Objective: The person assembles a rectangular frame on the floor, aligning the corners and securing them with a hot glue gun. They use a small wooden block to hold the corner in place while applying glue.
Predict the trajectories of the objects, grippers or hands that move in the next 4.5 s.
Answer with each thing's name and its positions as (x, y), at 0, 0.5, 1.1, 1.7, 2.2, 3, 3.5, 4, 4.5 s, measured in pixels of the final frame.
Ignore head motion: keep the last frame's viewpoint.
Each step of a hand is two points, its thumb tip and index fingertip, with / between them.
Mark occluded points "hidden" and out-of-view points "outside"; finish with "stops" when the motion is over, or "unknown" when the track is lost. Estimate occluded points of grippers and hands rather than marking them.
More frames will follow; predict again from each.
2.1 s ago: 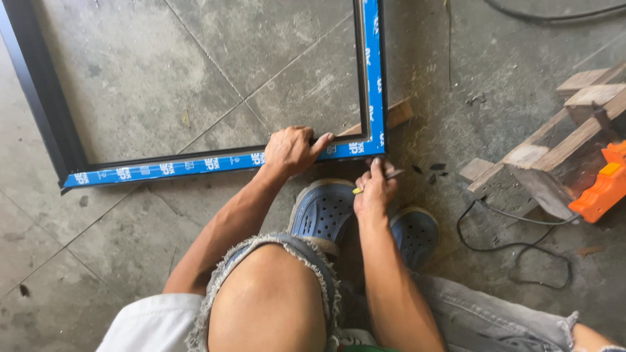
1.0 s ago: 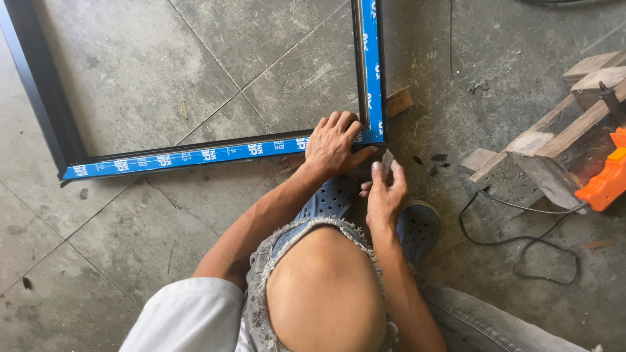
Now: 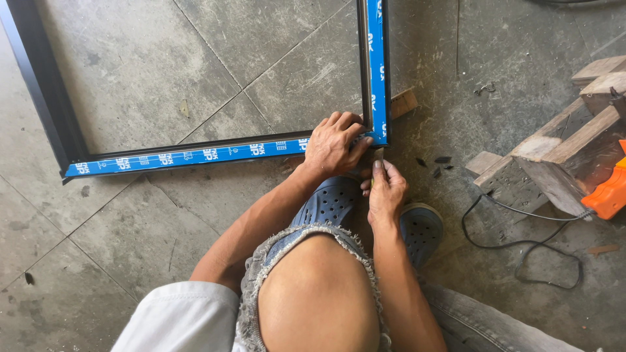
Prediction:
cutter blade with yellow grip: (378, 161) (375, 162) (378, 162) (377, 161) (374, 173) (378, 180) stops
left hand: (370, 142)/(361, 134) (365, 135)/(361, 134) (373, 150)/(361, 133) (361, 155)/(356, 137) (361, 156)/(356, 135) (347, 119)/(330, 129) (344, 116)/(330, 129) (284, 154)/(288, 165) (239, 159)/(247, 162)
right hand: (377, 162)/(371, 160) (372, 162)/(367, 162) (376, 162)/(370, 162) (373, 155)/(367, 154) (372, 153)/(369, 155) (368, 146)/(365, 150) (347, 146)/(343, 153) (386, 126)/(388, 132) (393, 122)/(398, 125)

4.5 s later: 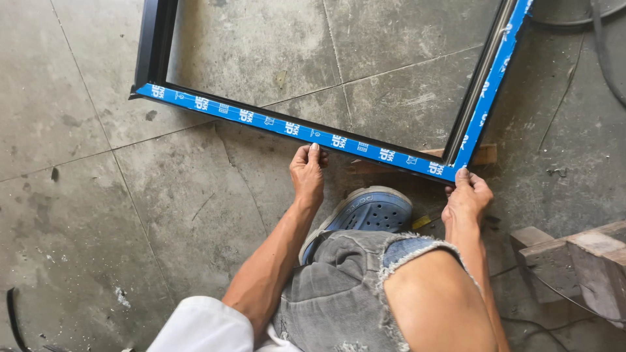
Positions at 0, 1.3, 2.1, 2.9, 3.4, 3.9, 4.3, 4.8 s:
black rectangular frame with blue tape: (315, 134) (266, 92) (263, 96) (263, 96) (274, 96) (259, 98) stops
orange glue gun: outside outside outside outside outside (623, 297) (438, 139) (444, 150)
flat wooden block: (430, 158) (417, 151) (415, 139) stops
left hand: (315, 145)/(320, 150) (345, 122)/(344, 133) (380, 136)/(378, 146) (396, 147)/(392, 156) (387, 144)/(386, 154) (306, 124)/(307, 130) (306, 121)/(309, 127) (313, 129)/(318, 134)
right hand: (463, 167)/(465, 172) (426, 152)/(455, 155) (407, 145)/(404, 148) (407, 172)/(407, 170) outside outside (402, 133)/(419, 141) (407, 147)/(430, 148)

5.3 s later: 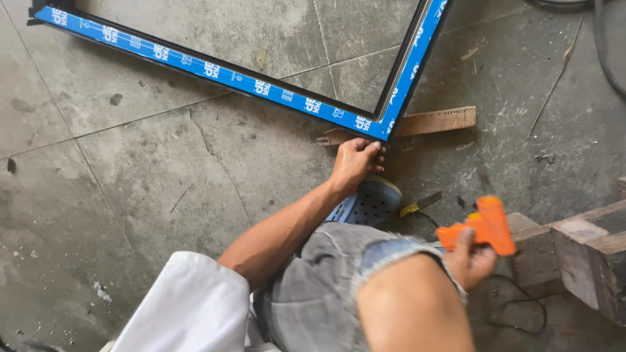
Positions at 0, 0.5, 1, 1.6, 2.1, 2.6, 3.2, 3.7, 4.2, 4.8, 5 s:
black rectangular frame with blue tape: (236, 78) (248, 71) (249, 73) (248, 73) (249, 73) (247, 73) (248, 73) (249, 74) (248, 74) (253, 71) (248, 74)
orange glue gun: (486, 225) (417, 203) (411, 199) (410, 195) (411, 195) (413, 194) (414, 196) (412, 195) stops
left hand: (379, 142)/(383, 150) (393, 134)/(391, 141) (390, 137)/(389, 144) (390, 137)/(388, 144) (389, 137)/(389, 143) (392, 138)/(389, 143) (391, 138)/(390, 143) (391, 138)/(389, 143) (390, 138)/(388, 143) (420, 131)/(410, 133) (424, 123)/(419, 123)
right hand: (470, 230)/(477, 229) (407, 210)/(421, 210) (404, 205)/(415, 205) (403, 205)/(414, 205) (402, 203)/(412, 205) (404, 199)/(418, 200) (405, 202)/(419, 203) (403, 201)/(417, 203) stops

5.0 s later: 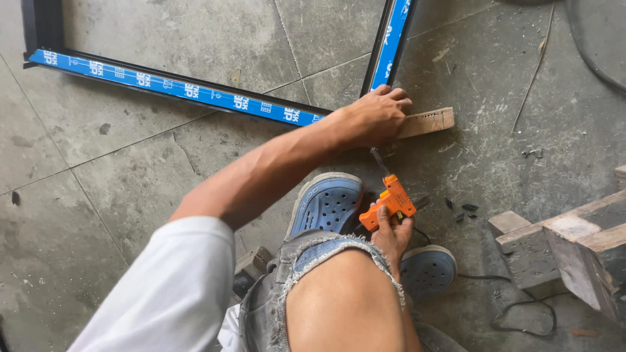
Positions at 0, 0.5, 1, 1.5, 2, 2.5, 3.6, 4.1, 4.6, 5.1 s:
left hand: (396, 129)/(392, 129) (380, 124)/(384, 127) (387, 127)/(384, 127) (367, 151)/(361, 150) (368, 146)/(351, 143) stops

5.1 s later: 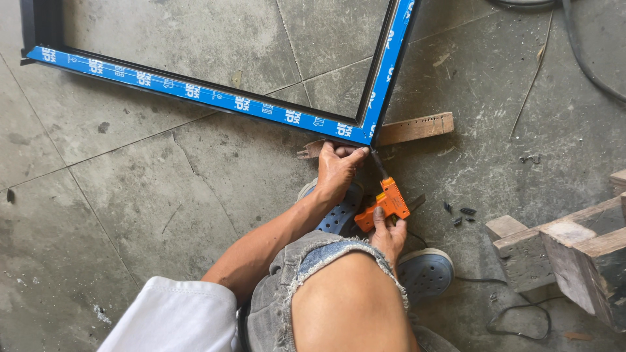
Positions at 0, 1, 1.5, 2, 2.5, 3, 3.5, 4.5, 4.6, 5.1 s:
orange glue gun: (388, 201) (421, 158) stops
left hand: (367, 149)/(351, 144) (367, 149)/(352, 142) (369, 147)/(352, 141) (370, 148)/(352, 142) (369, 149)/(354, 144) (366, 150)/(353, 144) (364, 155)/(352, 146) (375, 153)/(376, 155) (374, 153)/(376, 156) (373, 157)/(374, 162)
right hand: (375, 203)/(385, 209) (382, 142)/(387, 139) (376, 144)/(376, 143) (374, 147)/(374, 145) (375, 147)/(374, 145) (380, 147)/(379, 147) (406, 181)/(409, 176) (408, 157)/(407, 153) (404, 152)/(402, 149) (397, 154)/(392, 153)

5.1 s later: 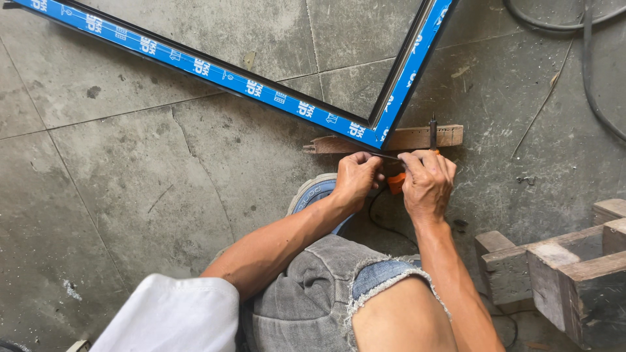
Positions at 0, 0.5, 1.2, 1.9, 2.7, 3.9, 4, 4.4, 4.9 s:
orange glue gun: (397, 182) (397, 182) (428, 174) (438, 176) (407, 223) (407, 217) (408, 218) (410, 219) (416, 221)
left hand: (380, 161)/(381, 166) (385, 170)/(385, 189) (375, 153)/(364, 146) (375, 153)/(361, 146) stops
right hand: (405, 161)/(401, 159) (415, 178)/(413, 171) (402, 174)/(440, 194) (404, 176)/(432, 190) (382, 212)/(396, 218) (378, 210)/(391, 214) stops

